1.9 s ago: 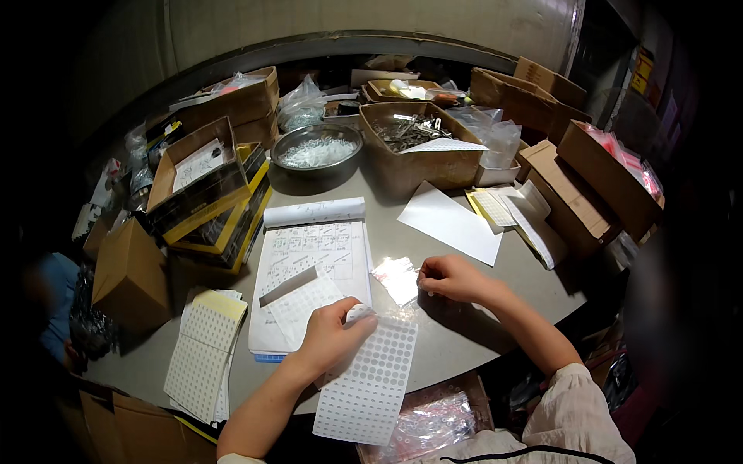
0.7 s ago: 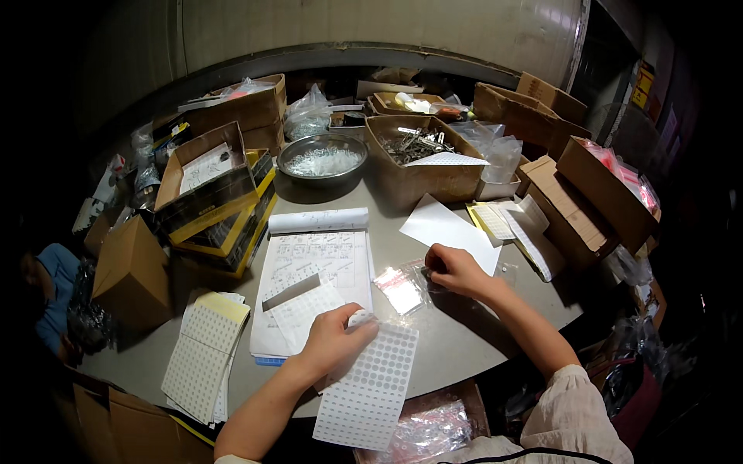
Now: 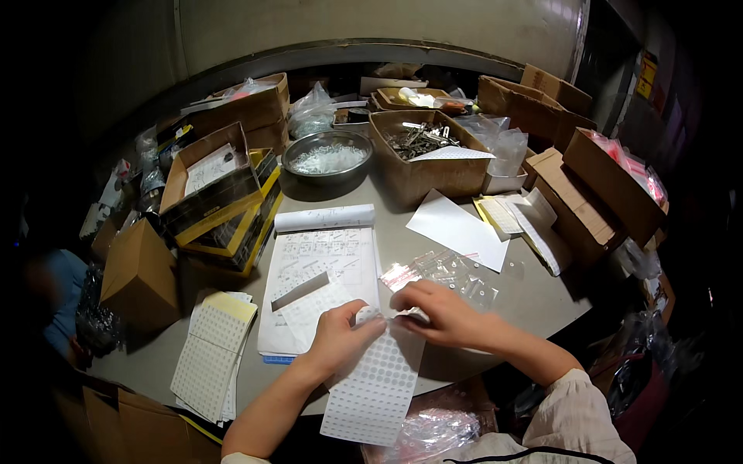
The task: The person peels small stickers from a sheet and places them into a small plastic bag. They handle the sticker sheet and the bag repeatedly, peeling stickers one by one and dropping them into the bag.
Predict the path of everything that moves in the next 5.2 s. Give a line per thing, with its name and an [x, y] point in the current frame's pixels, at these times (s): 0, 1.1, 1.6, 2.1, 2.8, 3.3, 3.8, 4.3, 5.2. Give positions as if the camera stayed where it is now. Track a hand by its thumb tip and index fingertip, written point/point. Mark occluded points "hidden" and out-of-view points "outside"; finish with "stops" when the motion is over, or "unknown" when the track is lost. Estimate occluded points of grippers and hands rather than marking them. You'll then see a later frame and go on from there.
sticker sheet with grey dots: [374, 383] [406, 373] [400, 369] [398, 371] [395, 372] [393, 374] [393, 371] stops
left hand: [382, 324]/[379, 317] [376, 323]/[384, 325] [373, 317]/[386, 318] [374, 314]/[386, 311] [369, 314]/[379, 312] [369, 317]/[378, 316] [365, 311]/[376, 308] stops
right hand: [403, 317]/[403, 304] [404, 331]/[395, 317] [417, 251]/[417, 240] [459, 274]/[444, 243] [441, 271]/[438, 252] [467, 290]/[461, 272] [463, 296]/[467, 281] [437, 265]/[436, 245] [463, 307]/[451, 274]

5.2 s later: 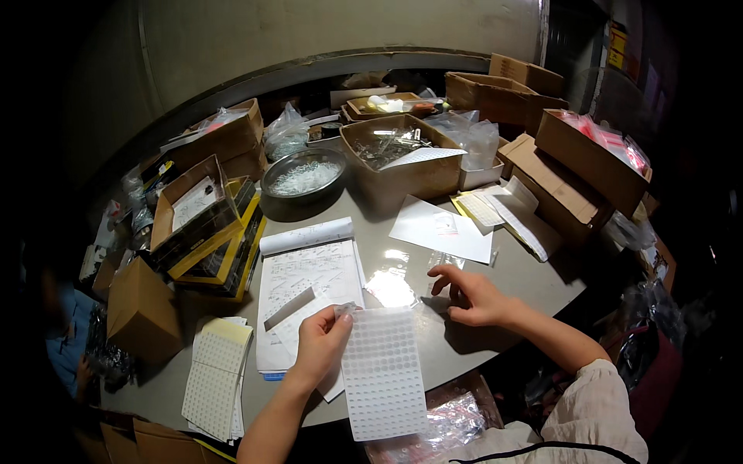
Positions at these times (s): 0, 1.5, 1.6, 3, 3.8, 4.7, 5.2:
sticker sheet with grey dots: [384, 372] [417, 429] [419, 430] [296, 459] [357, 436] [369, 422] [364, 417]
white sticker sheet with folded edge: [296, 325] [296, 325] [296, 325] [321, 349] [392, 399] [405, 408] [403, 401]
small clear zip bag: [435, 305] [431, 324] [431, 325] hidden [437, 321] stops
left hand: [350, 317]/[360, 312] [435, 377]/[432, 373] [436, 377]/[432, 373] [242, 382]/[261, 378] [358, 379]/[346, 367] [375, 364]/[367, 366] [369, 362]/[363, 367]
right hand: [449, 305]/[434, 275] [432, 326]/[435, 320] [431, 326]/[434, 321] [306, 308]/[300, 291] [407, 379]/[392, 351] [421, 370]/[417, 363] [447, 313]/[446, 310]

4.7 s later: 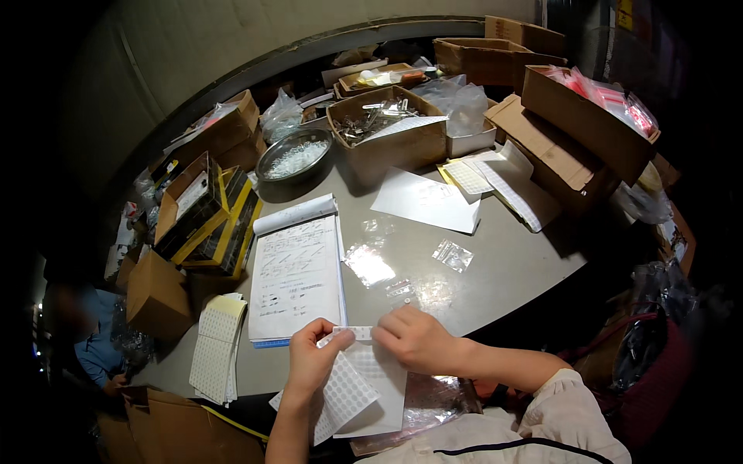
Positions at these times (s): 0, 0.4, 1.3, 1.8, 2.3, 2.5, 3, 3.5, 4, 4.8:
sticker sheet with grey dots: [341, 391] [337, 386] [325, 388] [327, 385] [327, 385] [326, 386] [337, 395] [336, 389] stops
white sticker sheet with folded edge: [377, 380] [376, 373] [362, 368] [365, 365] [365, 366] [364, 367] [362, 364] [377, 373] [372, 370] [370, 369]
small clear zip bag: [402, 291] [402, 291] [396, 341] hidden hidden hidden hidden hidden hidden hidden
small clear zip bag: [453, 255] [453, 255] [453, 255] [452, 252] [452, 249] [448, 274] [403, 315] hidden hidden hidden
small clear zip bag: hidden hidden hidden hidden hidden hidden hidden hidden [457, 249] [448, 292]
left hand: [349, 335]/[343, 337] [343, 334]/[338, 338] [323, 332]/[321, 336] [320, 330]/[320, 332] [321, 331]/[320, 333] [319, 331]/[318, 335] [332, 338]/[327, 339] [337, 331]/[332, 336] stops
right hand: [392, 344]/[386, 337] [424, 287]/[425, 283] [416, 345]/[419, 316] [465, 256]/[457, 244] [464, 255]/[461, 242] [461, 286]/[470, 256] [394, 325]/[392, 313] [391, 325]/[381, 316] [445, 255]/[437, 250] [461, 292]/[458, 285]

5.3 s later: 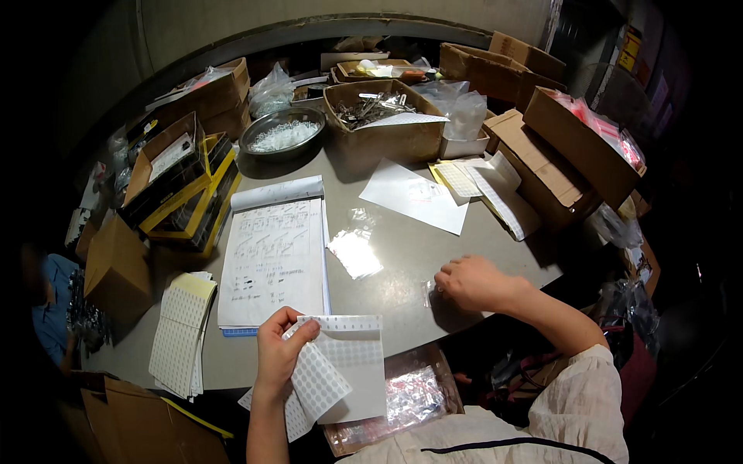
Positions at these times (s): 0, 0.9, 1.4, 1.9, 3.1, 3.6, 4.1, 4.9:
small clear zip bag: hidden [386, 231] [408, 252] [405, 267] hidden hidden hidden hidden
small clear zip bag: hidden hidden [365, 220] [365, 220] [365, 219] [403, 294] [391, 303] hidden
left hand: [315, 323]/[309, 328] [300, 319]/[297, 324] [299, 318]/[296, 322] [298, 320]/[296, 325] [304, 320]/[301, 324] [302, 318]/[298, 323] [305, 320]/[302, 325] [299, 321]/[296, 324]
right hand: [445, 298]/[449, 282] [402, 248]/[392, 244] [411, 252]/[407, 241] [408, 269]/[425, 251] [381, 245]/[378, 233] [418, 285]/[416, 269] [404, 296]/[407, 291] [407, 289]/[408, 278]

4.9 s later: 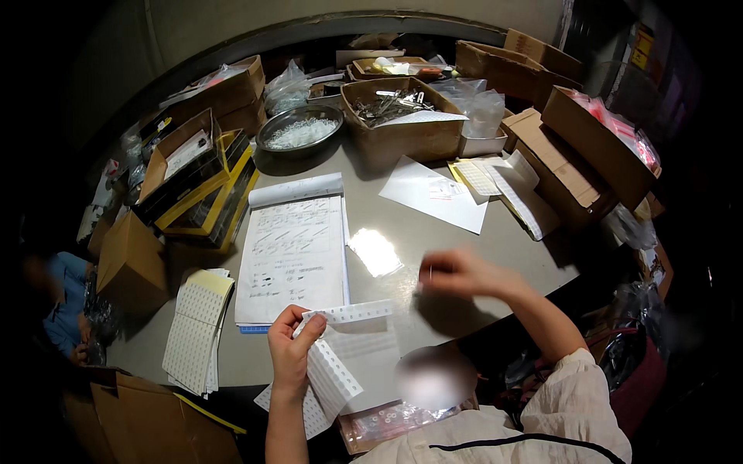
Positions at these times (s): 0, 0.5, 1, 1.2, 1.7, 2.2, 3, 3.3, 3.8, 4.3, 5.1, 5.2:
sticker sheet with grey dots: [330, 378] [331, 375] [337, 377] [337, 377] [342, 375] [341, 378] [340, 374] [340, 374] [338, 378] [339, 378] [343, 374] [344, 374]
white sticker sheet with folded edge: [367, 353] [365, 348] [373, 356] [372, 359] [377, 372] [374, 362] [372, 357] [372, 355] [372, 357] [371, 355] [375, 365] [378, 364]
small clear zip bag: [441, 188] [440, 189] [421, 297] [405, 276] [417, 282] [399, 289] [423, 342] hidden hidden hidden hidden hidden
small clear zip bag: hidden hidden [436, 201] [436, 201] [436, 201] [436, 201] [436, 202] [432, 217] [422, 299] [412, 287] hidden hidden
left hand: [321, 317]/[317, 320] [322, 314]/[317, 319] [329, 316]/[326, 316] [332, 318]/[330, 318] [337, 322]/[332, 324] [336, 320]/[332, 323] [330, 316]/[327, 320] [329, 316]/[326, 320] [328, 316]/[327, 318] [323, 316]/[327, 315] [330, 317]/[329, 321] [334, 320]/[333, 323]
right hand: [430, 286]/[430, 276] [446, 199]/[449, 197] [422, 262]/[419, 263] [408, 272]/[403, 261] [366, 319]/[357, 308] [402, 291]/[400, 284] [434, 217]/[441, 209] [436, 226]/[442, 224] [432, 279]/[432, 269] [423, 298]/[423, 278] [367, 321]/[359, 304] [355, 322]/[349, 306]

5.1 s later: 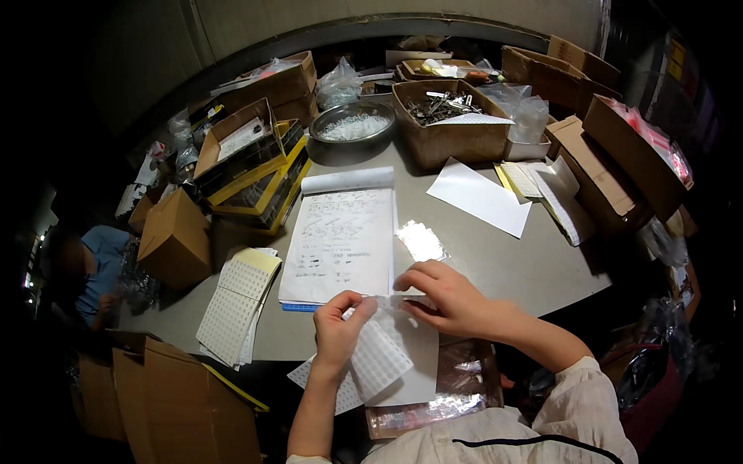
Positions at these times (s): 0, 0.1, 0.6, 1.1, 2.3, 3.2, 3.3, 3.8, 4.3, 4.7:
small clear zip bag: hidden hidden hidden [447, 255] [451, 272] stops
right hand: [407, 308]/[402, 291] [396, 308]/[391, 293] [402, 312]/[395, 304] [465, 277]/[466, 270] [471, 273]/[481, 263] [450, 243]/[456, 232] [439, 251]/[445, 241] [391, 308]/[384, 293] [422, 241]/[421, 232] [410, 204]/[410, 201]

